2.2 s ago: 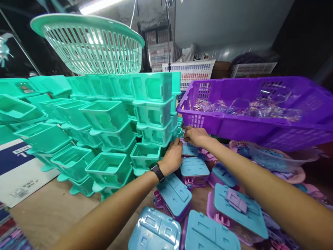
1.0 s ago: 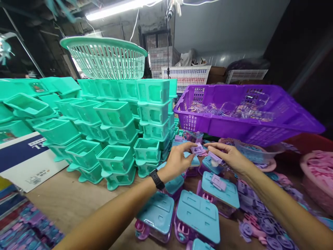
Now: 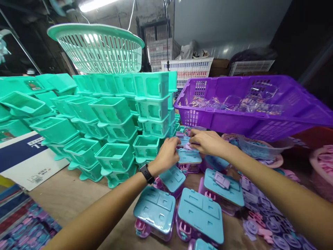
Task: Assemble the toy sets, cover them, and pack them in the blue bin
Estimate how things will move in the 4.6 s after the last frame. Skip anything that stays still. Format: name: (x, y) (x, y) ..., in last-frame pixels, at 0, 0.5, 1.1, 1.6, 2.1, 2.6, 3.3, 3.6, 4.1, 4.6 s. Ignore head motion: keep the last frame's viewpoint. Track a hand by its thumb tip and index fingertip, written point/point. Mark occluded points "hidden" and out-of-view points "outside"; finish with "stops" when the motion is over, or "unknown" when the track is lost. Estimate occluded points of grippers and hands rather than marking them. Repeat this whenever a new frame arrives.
purple rectangular toy piece: (222, 181) (222, 181) (222, 181) (222, 181) (225, 175) (224, 150) (216, 149) stops
purple rectangular toy piece: hidden hidden hidden hidden hidden hidden hidden hidden (217, 171) (172, 160)
left hand: (173, 151)/(182, 146) (173, 157)/(182, 153) (173, 159)/(181, 156) (183, 155)/(184, 155) (217, 178)/(220, 175) (223, 170)/(218, 148) (215, 149)/(217, 152) (214, 149)/(215, 148) (213, 177)/(213, 171) (156, 165)/(166, 158)
right hand: (192, 146)/(192, 148) (186, 145)/(183, 148) (186, 147)/(184, 149) (215, 158)/(218, 162) (229, 181)/(227, 178) (227, 155)/(225, 152) (219, 153)/(217, 152) (219, 146)/(223, 149) (207, 147)/(208, 171) (170, 165)/(179, 171)

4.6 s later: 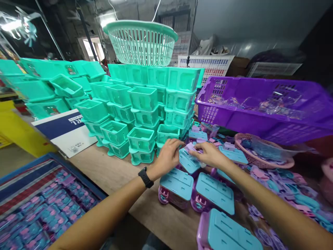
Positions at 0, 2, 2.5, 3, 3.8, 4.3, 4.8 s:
purple rectangular toy piece: hidden (185, 170) (175, 170) stops
left hand: (178, 149)/(186, 146) (186, 161)/(180, 179) (162, 173)/(176, 168) (158, 181)/(175, 171) (221, 178)/(233, 186) (287, 203)/(288, 205) (317, 206)/(320, 210)
right hand: (189, 152)/(197, 158) (186, 175)/(184, 172) (175, 165)/(180, 174) (175, 168)/(176, 174) outside unknown

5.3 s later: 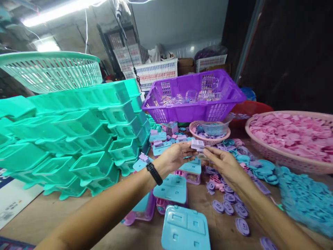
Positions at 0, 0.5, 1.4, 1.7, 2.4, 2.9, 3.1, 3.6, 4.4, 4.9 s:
purple rectangular toy piece: (198, 145) (188, 151) (180, 153) stops
purple rectangular toy piece: hidden hidden hidden hidden (214, 159) (209, 166) (196, 169) (154, 169) (163, 178) (163, 178)
purple rectangular toy piece: hidden hidden hidden hidden hidden (215, 162) (206, 162) (167, 170) hidden hidden
small white glue bottle: hidden hidden hidden hidden hidden (217, 178) (206, 176) hidden hidden hidden
left hand: (196, 144)/(194, 146) (173, 151)/(180, 147) (169, 167)/(181, 161) (173, 163)/(180, 164) (189, 165)/(194, 164) (210, 176)/(210, 162) (195, 178)/(194, 168) (154, 178)/(154, 168) (149, 190)/(159, 182) (154, 189)/(160, 182)
right hand: (202, 151)/(197, 149) (187, 147)/(188, 152) (182, 149)/(182, 153) (215, 158)/(212, 159) (210, 160)/(214, 161) (215, 164)/(213, 167) (207, 163)/(205, 163) (162, 177)/(165, 174) (162, 179)/(167, 183) (165, 182)/(165, 176)

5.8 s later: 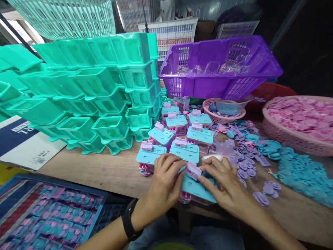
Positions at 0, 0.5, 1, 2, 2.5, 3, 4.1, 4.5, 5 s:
small white glue bottle: (212, 158) (208, 153) (209, 155) hidden hidden hidden (242, 116) (197, 108) hidden
handful of pink toy pieces: hidden hidden hidden hidden hidden hidden (240, 109) (202, 98) hidden
small pink toy piece: hidden hidden hidden hidden hidden hidden hidden (189, 99) (173, 101)
left hand: (183, 173)/(191, 166) (174, 179)/(196, 169) (178, 183)/(194, 171) (237, 148)/(238, 156) (211, 150)/(217, 156) (199, 148)/(205, 153) (221, 115)/(224, 114) (191, 99)/(189, 100) (168, 112)/(173, 110)
right hand: (198, 176)/(196, 173) (199, 173)/(196, 171) (200, 176)/(196, 173) (273, 117)/(280, 111) unknown

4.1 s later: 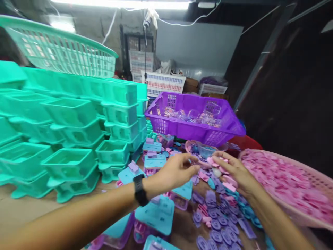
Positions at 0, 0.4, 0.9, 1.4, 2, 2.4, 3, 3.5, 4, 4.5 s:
small white glue bottle: (217, 172) (176, 153) hidden hidden hidden (170, 156) (170, 163) hidden hidden hidden
handful of pink toy pieces: (214, 162) (181, 144) hidden hidden hidden (170, 146) (174, 167) (174, 150) hidden hidden
small pink toy piece: hidden (169, 143) (156, 139) (156, 138) (157, 139) stops
left hand: (197, 168)/(200, 166) (171, 143)/(169, 143) (148, 150)/(154, 148) (151, 147)/(157, 145) (151, 148)/(156, 147) (167, 152)/(172, 147) (169, 155)/(167, 156) (159, 151)/(162, 152) (149, 164)/(160, 159) (151, 163)/(160, 163)
right hand: (212, 157)/(212, 158) (167, 140)/(170, 142) (159, 141)/(158, 140) (157, 140)/(155, 140) (154, 140)/(158, 141) (163, 130)/(157, 144) (159, 151)/(159, 146) (162, 147)/(165, 154) (161, 151)/(163, 154) (162, 154)/(164, 159)

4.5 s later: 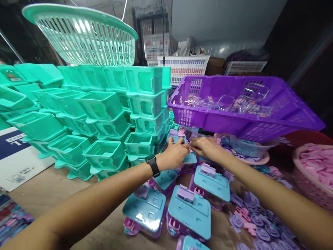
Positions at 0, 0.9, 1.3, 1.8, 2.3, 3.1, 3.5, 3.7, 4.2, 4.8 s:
small pink toy piece: hidden hidden hidden hidden hidden hidden (219, 181) (191, 175) (170, 163) (171, 165)
left hand: (179, 157)/(188, 157) (229, 154)/(223, 152) (227, 147)/(225, 147) (208, 155)/(219, 154) (207, 156)/(216, 159) (286, 212)/(262, 198) (217, 185)/(220, 190) (187, 175)/(190, 178) (160, 166)/(158, 176) (167, 169)/(169, 163)
right hand: (190, 148)/(191, 152) (220, 147)/(215, 150) (229, 147)/(225, 147) (218, 144)/(221, 150) (217, 146)/(219, 149) (275, 167)/(254, 160) (231, 195)/(218, 175) (200, 186)/(189, 175) (170, 166)/(165, 156) (171, 162)/(174, 167)

